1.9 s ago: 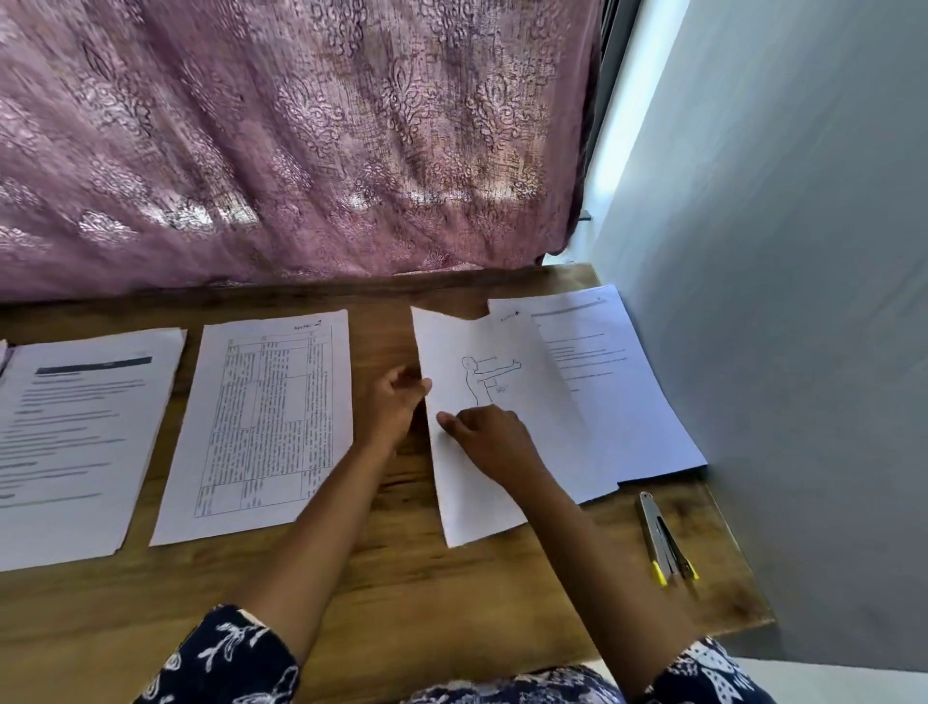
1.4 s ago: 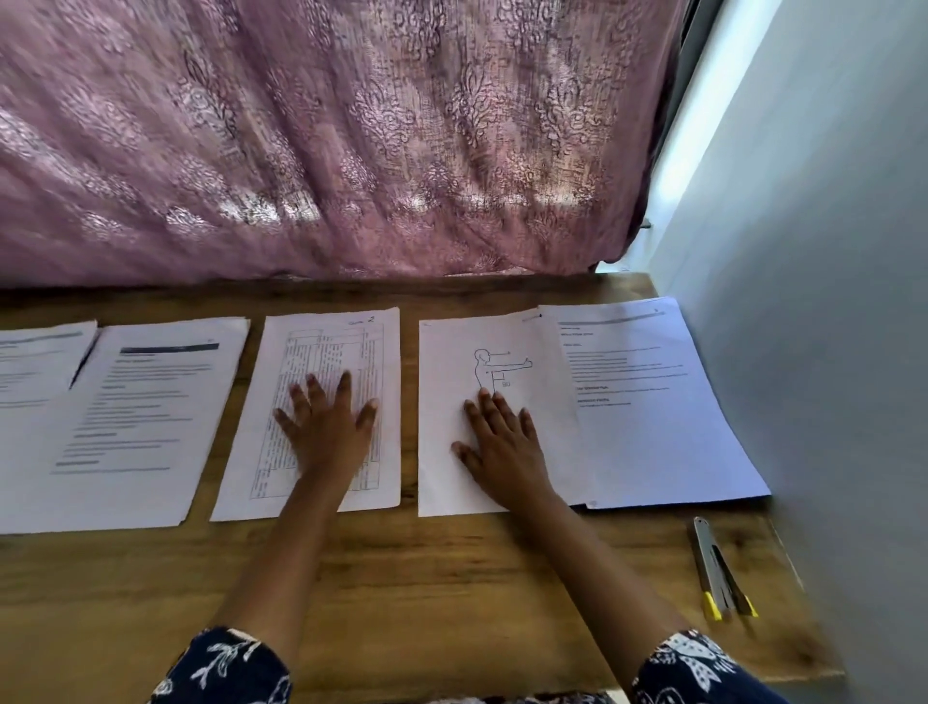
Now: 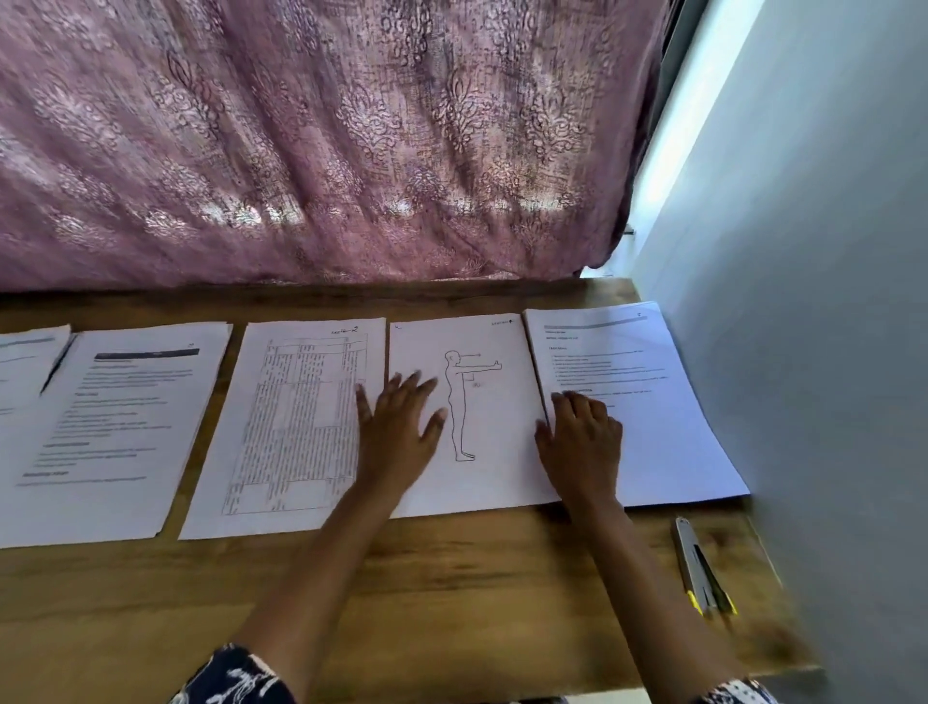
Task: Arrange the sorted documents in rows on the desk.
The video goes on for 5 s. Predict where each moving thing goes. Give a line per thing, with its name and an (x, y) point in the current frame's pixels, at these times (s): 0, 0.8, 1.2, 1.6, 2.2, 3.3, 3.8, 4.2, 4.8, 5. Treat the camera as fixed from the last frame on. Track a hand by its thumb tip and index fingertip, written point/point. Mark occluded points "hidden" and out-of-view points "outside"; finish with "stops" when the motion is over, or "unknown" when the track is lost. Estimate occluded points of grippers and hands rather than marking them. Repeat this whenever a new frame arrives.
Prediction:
text sheet with light gray header: (631, 402) (596, 390) (404, 399) (147, 404) outside outside stops
sheet with printed table: hidden (653, 402) (653, 402) (653, 402) (653, 402) (653, 402) (627, 399) (626, 401) (411, 382) (314, 396)
left hand: (446, 406)/(434, 379) (519, 360)/(516, 368) (342, 371)/(345, 355) (54, 418)/(46, 406) outside (234, 431)/(229, 404) (535, 417)/(538, 401) (549, 379)/(547, 396) (340, 361)/(342, 354) (258, 372)/(254, 368)
right hand: (540, 436)/(556, 414) (528, 411)/(533, 423) (458, 372)/(498, 335) (214, 364)/(214, 358) outside (379, 418)/(385, 406) (557, 459)/(570, 466) (576, 402)/(583, 415) (475, 390)/(482, 394) (387, 395)/(402, 408)

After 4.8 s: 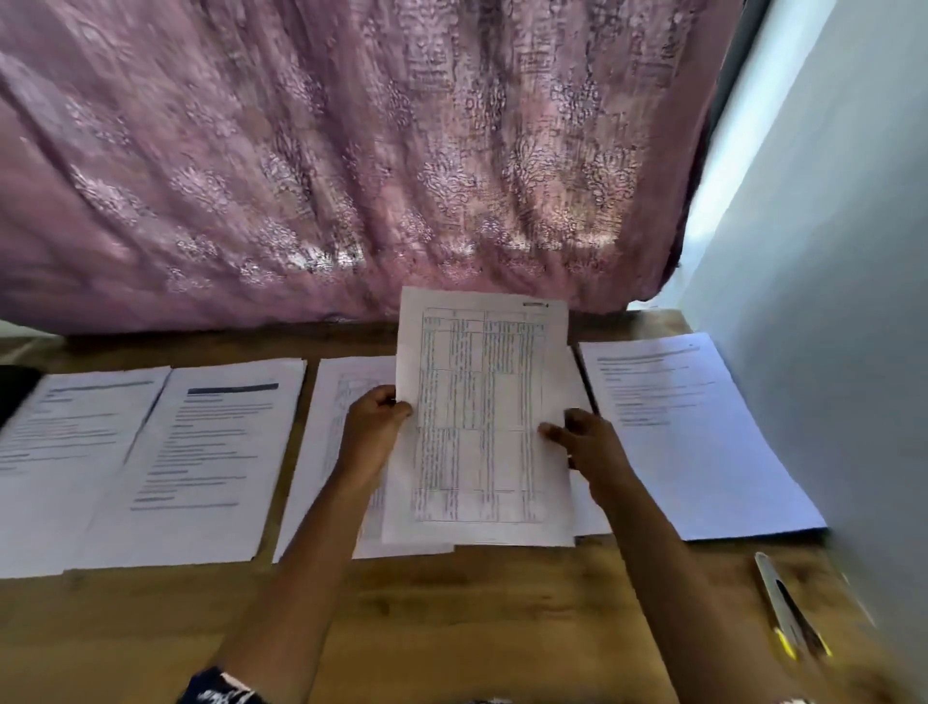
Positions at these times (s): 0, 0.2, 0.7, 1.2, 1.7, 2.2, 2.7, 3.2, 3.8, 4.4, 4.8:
sheet with printed table: (481, 418) (389, 432) (365, 452) stops
text sheet with light gray header: (689, 433) (689, 433) (689, 433) (689, 433) (689, 433) (688, 433) (644, 442) (638, 445) (607, 443) (220, 442) (108, 458)
left hand: (412, 398)/(414, 392) (334, 409)/(329, 405) (314, 431)/(300, 416) (362, 445)/(350, 411) (541, 455)/(540, 422) (585, 459)/(579, 440) (592, 450)/(584, 427) (587, 460)/(579, 440) (569, 427)/(573, 409) (107, 454)/(92, 439) outside
right hand: (539, 425)/(546, 429) (452, 430)/(468, 443) (421, 436)/(436, 438) (456, 444)/(476, 430) (614, 463)/(646, 448) (650, 492)/(656, 490) (665, 462)/(697, 491) (643, 464)/(693, 489) (661, 438)/(678, 416) (262, 425)/(265, 427) (114, 449)/(109, 441)

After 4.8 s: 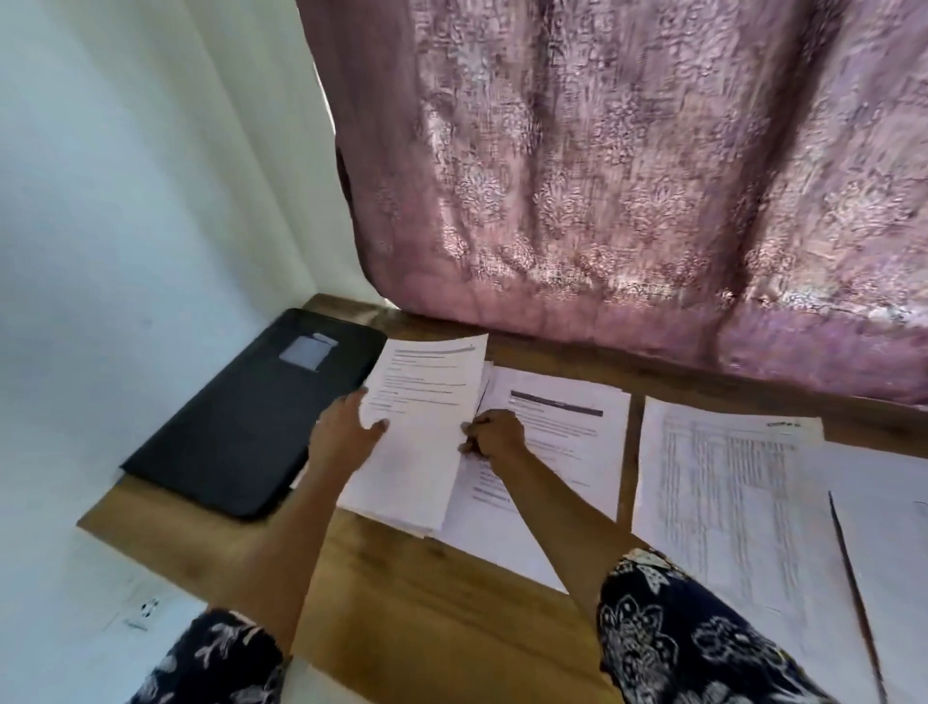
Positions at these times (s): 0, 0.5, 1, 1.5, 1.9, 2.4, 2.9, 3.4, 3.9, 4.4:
text sheet with light gray header: (416, 428) (404, 435) (382, 422) stops
text sheet with dark header: outside outside outside outside outside (906, 562) (555, 451) (519, 471) (483, 453) (483, 453)
left hand: (384, 417)/(362, 386) (397, 452)/(373, 422) (662, 475)/(641, 445) outside outside outside (536, 427)/(522, 414) (528, 474)/(507, 432) (825, 545)/(801, 495) outside
right hand: (465, 436)/(469, 429) (435, 463)/(445, 437) (768, 516)/(776, 497) outside outside outside (666, 472)/(681, 483) (593, 473)/(615, 470) outside outside

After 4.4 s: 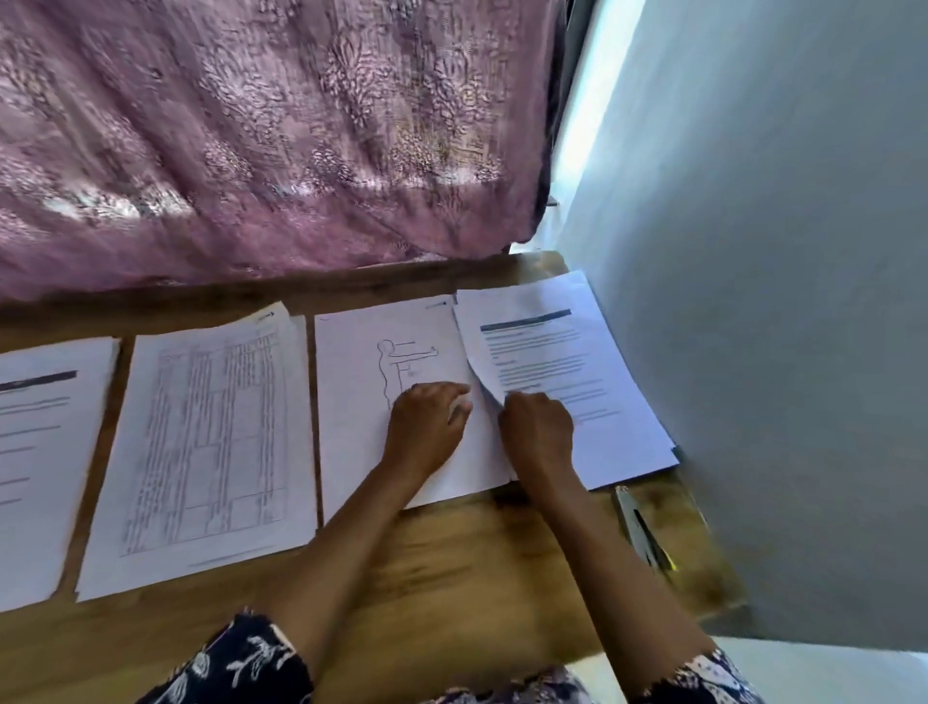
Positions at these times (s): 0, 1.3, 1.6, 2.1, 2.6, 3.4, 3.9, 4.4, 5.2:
text sheet with dark header: (558, 380) (68, 463) (52, 471) (19, 471) (19, 471) (19, 471) (19, 471) hidden hidden
text sheet with dark header: hidden (560, 369) (560, 369) (560, 369) (560, 369) (529, 397) (319, 379) (73, 454) (97, 460)
left hand: (467, 400)/(466, 386) outside outside (25, 467)/outside (429, 408)/(425, 385) (475, 390)/(431, 322) (170, 374)/(20, 299) outside outside
right hand: (511, 411)/(514, 421) (93, 454)/(110, 456) (52, 464)/(84, 460) (62, 433)/(100, 423) (479, 420)/(505, 397) (483, 417)/(500, 425) (364, 366)/(373, 361) (31, 473)/(50, 475) (33, 484)/(48, 429)

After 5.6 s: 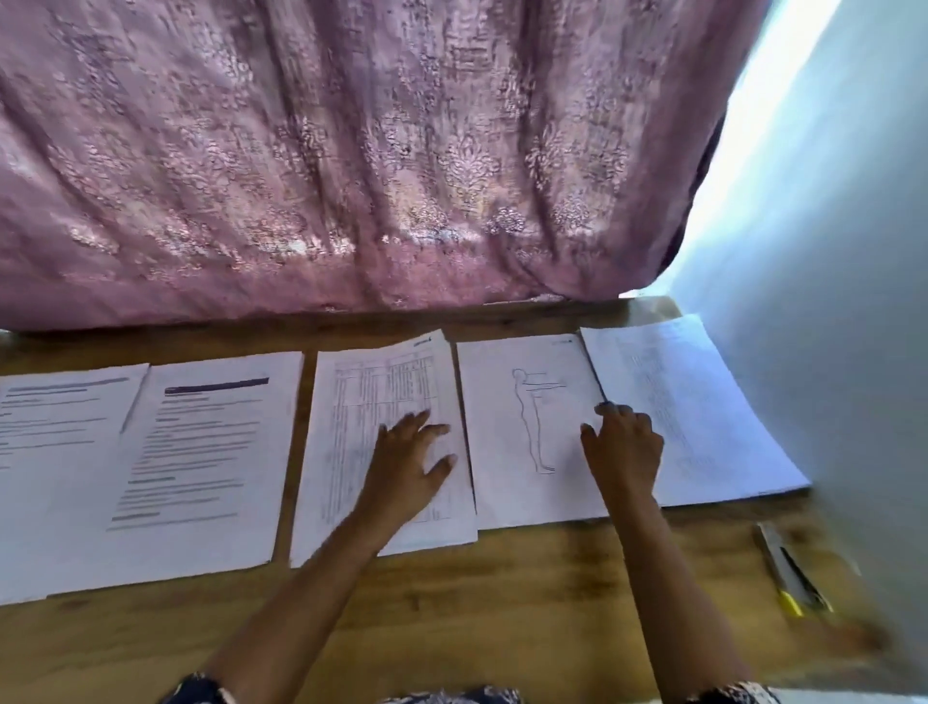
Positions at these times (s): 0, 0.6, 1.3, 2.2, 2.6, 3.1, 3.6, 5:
sheet with printed table: (684, 409) (650, 419) (657, 420) (371, 441) (369, 443) (389, 436) stops
sheet with printed table: hidden hidden hidden (678, 413) (678, 413) (678, 413) (696, 412) (524, 431)
left hand: (455, 450)/(449, 421) (589, 420)/(585, 414) (600, 396)/(594, 404) (319, 403)/(293, 392) (334, 418)/(300, 383) (385, 432)/(366, 397) (581, 450)/(569, 434) (456, 403)/(446, 391)
right hand: (586, 420)/(601, 403) (620, 465)/(625, 468) (637, 428)/(642, 430) (421, 420)/(435, 421) (422, 419)/(441, 415) (525, 412)/(549, 399) (635, 486)/(643, 472) (593, 403)/(590, 409)

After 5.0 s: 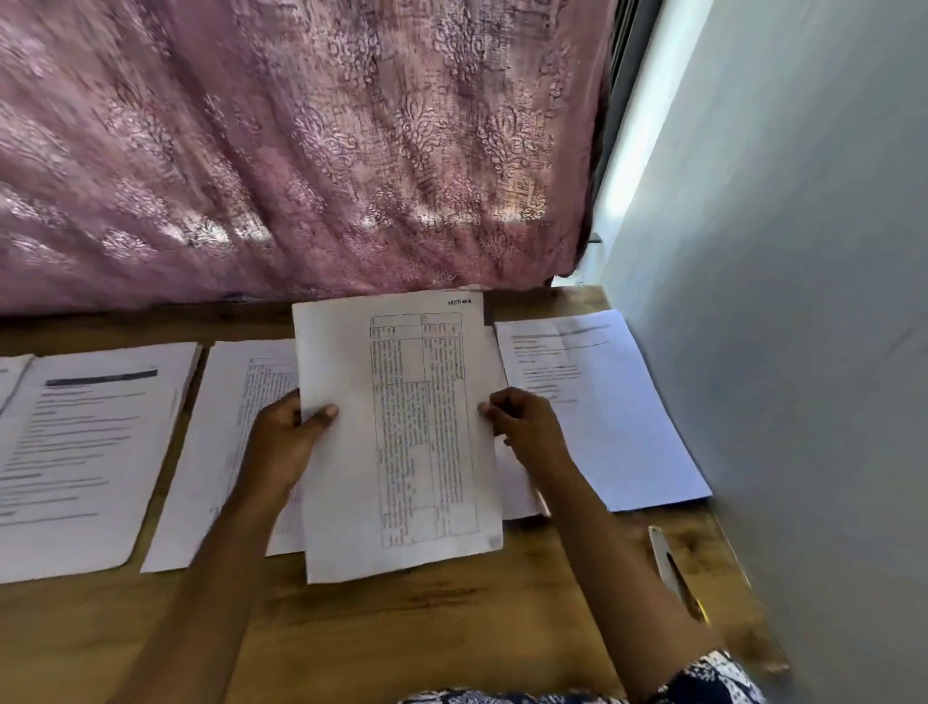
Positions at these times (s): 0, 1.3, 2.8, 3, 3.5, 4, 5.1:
sheet with printed table: (399, 433) (276, 425) stops
text sheet with light gray header: (602, 409) (602, 409) (449, 368) (272, 357) outside outside outside
left hand: (333, 402)/(329, 389) (472, 489)/(482, 450) (369, 393)/(350, 356) (129, 390)/(106, 360) outside outside outside
right hand: (483, 403)/(482, 409) (529, 512)/(542, 455) (495, 398)/(525, 376) (313, 389)/(312, 381) outside outside (13, 446)/(43, 393)

